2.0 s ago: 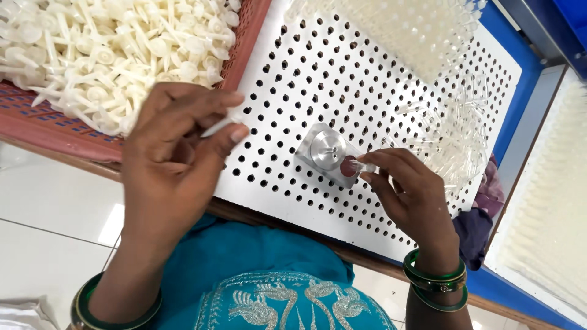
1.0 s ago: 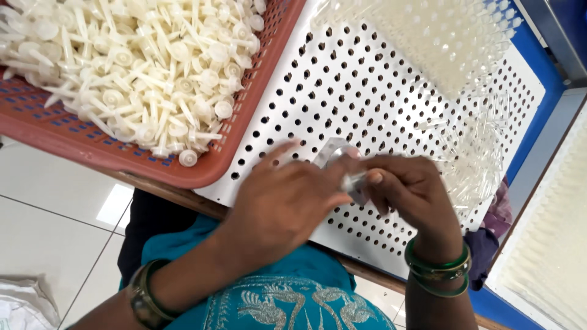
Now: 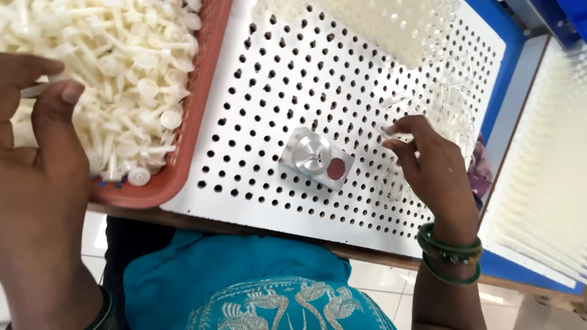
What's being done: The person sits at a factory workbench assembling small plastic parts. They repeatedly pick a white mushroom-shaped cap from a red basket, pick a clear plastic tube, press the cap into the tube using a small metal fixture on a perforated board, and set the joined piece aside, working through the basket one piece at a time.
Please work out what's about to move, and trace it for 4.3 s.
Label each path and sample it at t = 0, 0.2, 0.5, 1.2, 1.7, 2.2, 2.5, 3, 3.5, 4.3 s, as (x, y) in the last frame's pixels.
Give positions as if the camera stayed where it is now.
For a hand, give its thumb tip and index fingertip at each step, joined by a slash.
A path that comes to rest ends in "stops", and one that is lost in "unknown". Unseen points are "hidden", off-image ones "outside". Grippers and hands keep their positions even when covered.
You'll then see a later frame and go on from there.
white plastic cap: (39, 89) (42, 96) (159, 119) (294, 170) hidden hidden hidden hidden hidden hidden
clear plastic tube: (385, 134) (355, 163) (346, 160) (345, 156) (327, 155) hidden hidden hidden hidden hidden
white plastic cap: hidden hidden hidden hidden hidden hidden hidden hidden (174, 134) (316, 181)
clear plastic tube: hidden hidden hidden hidden hidden hidden hidden (396, 155) (355, 167) (357, 168)
left hand: (73, 94)/(61, 85) (73, 96)/(56, 82) (168, 129)/(156, 99) (288, 174)/(287, 130) (285, 183)/(294, 140) (87, 102)/(38, 62) (94, 160)/(96, 136) (35, 124)/(58, 126) (183, 146)/(165, 122) (309, 188)/(303, 132)
right hand: (382, 147)/(391, 136) (357, 168)/(360, 153) (343, 171)/(347, 153) (349, 159)/(343, 146) (336, 143)/(324, 157) (279, 13)/outside (398, 119)/(406, 106) (393, 162)/(402, 147) (354, 175)/(364, 163) (363, 173)/(361, 159)

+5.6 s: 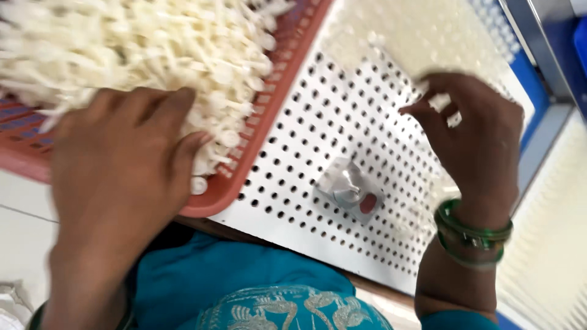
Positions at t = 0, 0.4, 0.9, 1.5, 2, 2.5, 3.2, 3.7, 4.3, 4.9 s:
white plastic cap: hidden (179, 116) (215, 124) (283, 172) (320, 198) (357, 212) (446, 62) hidden hidden hidden
clear plastic tube: hidden (409, 240) (404, 215) (381, 198) (382, 199) (380, 205) (449, 64) hidden hidden hidden
clear plastic tube: hidden hidden hidden hidden hidden hidden hidden hidden (411, 229) (403, 220)
left hand: (200, 130)/(188, 97) (177, 151)/(179, 135) (219, 141)/(221, 124) (288, 179)/(302, 144) (324, 204)/(325, 149) (349, 214)/(356, 175) (209, 128)/(181, 83) (189, 131)/(177, 114) (177, 116)/(164, 113) (333, 213)/(337, 189)
right hand: (396, 113)/(418, 86) (404, 249)/(418, 238) (413, 222)/(411, 207) (376, 209)/(385, 193) (375, 209)/(385, 192) (390, 205)/(387, 192) (429, 68)/(440, 55) (422, 209)/(440, 206) (411, 235)/(412, 218) (402, 228)/(414, 214)

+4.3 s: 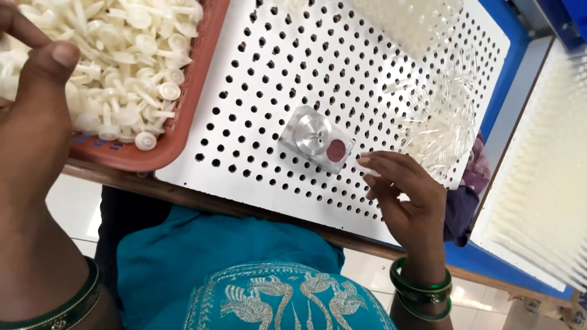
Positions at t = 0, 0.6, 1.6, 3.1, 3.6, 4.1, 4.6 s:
white plastic cap: hidden (254, 131) (400, 56) hidden hidden hidden hidden
clear plastic tube: (369, 170) (359, 161) (407, 58) hidden hidden hidden hidden
white plastic cap: hidden hidden hidden (147, 90) (308, 167) hidden hidden
left hand: (85, 71)/(69, 70) (255, 147)/(258, 121) (154, 99)/(155, 52) (166, 92)/(158, 64) (303, 170)/(302, 110) (315, 177)/(342, 136) (113, 69)/(59, 14)
right hand: (370, 176)/(368, 158) (358, 169)/(370, 153) (389, 65)/(394, 51) (351, 171)/(358, 158) (357, 168)/(365, 150) (359, 154)/(338, 152) (334, 13)/outside

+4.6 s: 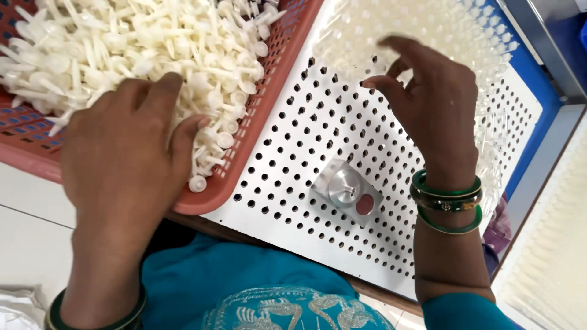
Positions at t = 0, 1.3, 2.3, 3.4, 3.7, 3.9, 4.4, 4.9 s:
white plastic cap: hidden (178, 93) (373, 207) hidden hidden hidden hidden hidden
clear plastic tube: hidden (383, 191) (387, 203) hidden hidden hidden hidden hidden
white plastic cap: hidden hidden hidden hidden hidden hidden (146, 95) (253, 181)
clear plastic tube: hidden hidden hidden hidden hidden (423, 207) (387, 196) (383, 194)
left hand: (193, 116)/(165, 76) (186, 107)/(183, 92) (360, 215)/(378, 174) (152, 103)/(152, 97) (133, 112)/(145, 106) (135, 111)/(151, 100) (105, 80)/(126, 84) (228, 186)/(259, 178)
right hand: (368, 79)/(389, 46) (386, 200)/(388, 186) (395, 208)/(391, 196) (430, 158)/(451, 155) (412, 221)/(430, 220) (420, 214)/(436, 201) (384, 201)/(394, 192) (376, 202)/(391, 190)

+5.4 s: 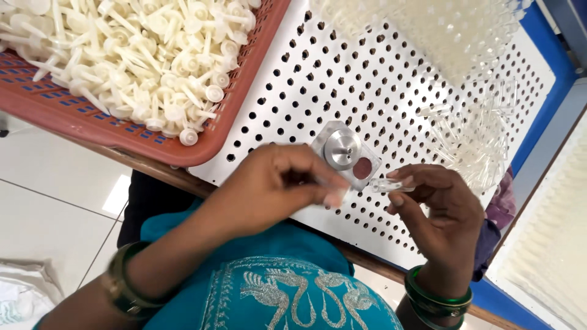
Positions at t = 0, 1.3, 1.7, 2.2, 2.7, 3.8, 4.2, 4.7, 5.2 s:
white plastic cap: (338, 192) (402, 28) hidden hidden hidden hidden hidden hidden hidden
clear plastic tube: (391, 185) (410, 27) hidden hidden hidden hidden hidden hidden hidden
white plastic cap: hidden hidden hidden (108, 12) (278, 105) (378, 48) (405, 32) hidden hidden
clear plastic tube: hidden hidden hidden (472, 143) (386, 168) (414, 72) (425, 32) hidden hidden
left hand: (332, 211)/(338, 202) (178, 53)/(159, 19) (165, 58)/(161, 43) (141, 47)/(143, 38) (294, 109)/(298, 87) (362, 165)/(388, 123) (175, 46)/outside (164, 78)/(164, 48) (174, 63)/(181, 47)
right hand: (394, 192)/(406, 177) (401, 33)/(407, 20) (472, 115)/(483, 103) (462, 150)/(470, 143) (380, 175)/(389, 159) (399, 151)/(386, 168) (412, 42)/(426, 28) (457, 143)/(466, 137) (426, 176)/(417, 155)

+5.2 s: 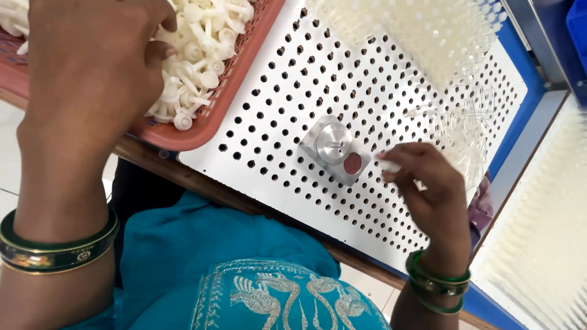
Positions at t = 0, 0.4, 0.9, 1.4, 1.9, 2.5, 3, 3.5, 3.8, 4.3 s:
clear plastic tube: (387, 165) (370, 172) (382, 173) hidden hidden hidden hidden hidden hidden hidden
white plastic cap: hidden hidden hidden hidden hidden (136, 22) (142, 23) (303, 122) (347, 160) (341, 145)
clear plastic tube: hidden hidden hidden hidden hidden (419, 120) (374, 165) (376, 167) (371, 161) (354, 144)
left hand: (146, 49)/(154, 33) (160, 29)/(160, 38) (332, 172)/(344, 139) (338, 179)/(364, 140) (155, 47)/(131, 8) (149, 33)/(138, 21) (160, 32)/(151, 14) (305, 126)/(309, 77) (338, 166)/(343, 122) (334, 146)/(339, 100)
right hand: (399, 171)/(390, 151) (360, 180)/(372, 166) (378, 178)/(391, 166) (381, 165)/(367, 163) (408, 18)/(424, 3) (421, 122)/(426, 116) (371, 173)/(379, 156) (368, 175)/(385, 161) (374, 165)/(377, 150) (374, 139)/(363, 139)

